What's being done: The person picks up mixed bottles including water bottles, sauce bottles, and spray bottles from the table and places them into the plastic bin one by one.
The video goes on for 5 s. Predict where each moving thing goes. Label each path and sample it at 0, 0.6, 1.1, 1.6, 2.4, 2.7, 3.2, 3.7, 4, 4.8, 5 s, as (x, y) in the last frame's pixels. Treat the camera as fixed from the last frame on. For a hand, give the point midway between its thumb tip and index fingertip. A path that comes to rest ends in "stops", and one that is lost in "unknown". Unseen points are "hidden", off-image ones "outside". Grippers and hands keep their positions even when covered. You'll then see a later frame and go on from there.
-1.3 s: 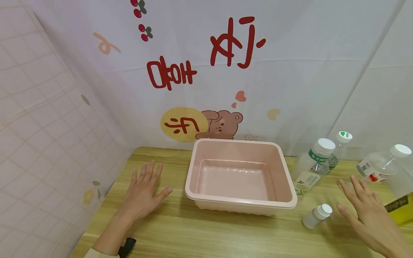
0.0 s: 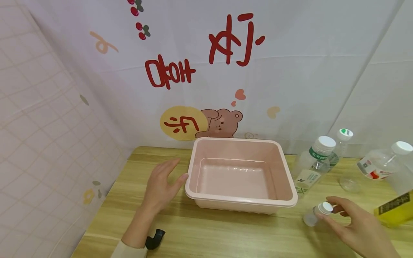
small clear bottle with white cap: (318, 214) (317, 214) (316, 214) (322, 206) (324, 191) (318, 182) (303, 166) (280, 157) (269, 151) (241, 139) (236, 139)
right hand: (324, 212) (322, 214) (321, 213) (330, 205) (333, 187) (329, 178) (316, 162) (291, 153) (278, 145) (242, 132) (236, 132)

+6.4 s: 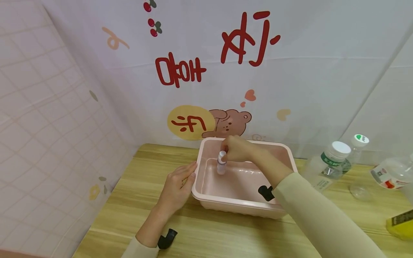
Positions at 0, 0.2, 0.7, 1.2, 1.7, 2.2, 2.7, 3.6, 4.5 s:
right hand: (223, 159) (222, 161) (222, 163) (226, 153) (232, 149) (253, 150) (280, 153) (333, 148) (338, 152)

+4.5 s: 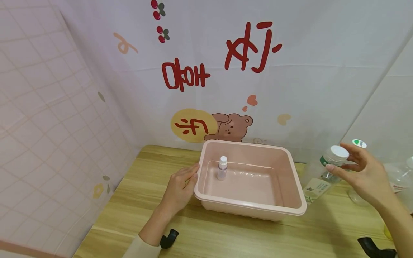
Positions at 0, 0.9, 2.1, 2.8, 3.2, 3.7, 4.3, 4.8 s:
clear tea bottle with cream label and green neck band: (322, 176) (321, 175) (329, 157) (325, 134) (306, 128) (277, 131) (258, 139) (249, 146)
right hand: (336, 156) (334, 162) (350, 133) (346, 103) (326, 100) (293, 103) (267, 115) (256, 126)

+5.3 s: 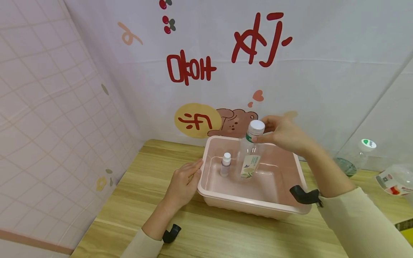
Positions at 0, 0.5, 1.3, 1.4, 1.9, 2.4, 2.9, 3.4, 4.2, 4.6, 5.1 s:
clear water bottle with dark green label: (347, 164) (347, 164) (347, 164) (347, 164) (347, 164) (347, 164) (347, 164) (347, 164) (347, 164) (353, 170) (354, 169)
right hand: (255, 136) (252, 141) (255, 142) (255, 142) (265, 128) (291, 125) (329, 132) (360, 134) (372, 143) (369, 147) (373, 147)

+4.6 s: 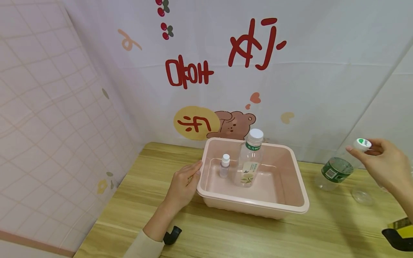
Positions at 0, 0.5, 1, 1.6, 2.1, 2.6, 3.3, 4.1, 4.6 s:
clear water bottle with dark green label: (340, 167) (341, 167) (344, 159) (352, 152) (350, 149) (338, 142) (311, 139) (288, 151) (278, 158)
right hand: (364, 146) (368, 146) (369, 141) (383, 120) (382, 111) (373, 104) (338, 107) (305, 124) (290, 136)

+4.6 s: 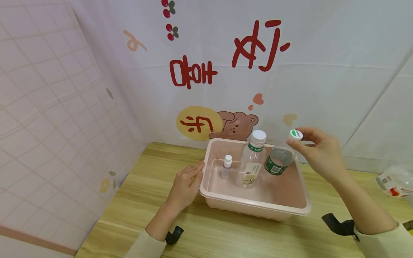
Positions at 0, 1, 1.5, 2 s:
right hand: (293, 137) (284, 144) (288, 143) (305, 142)

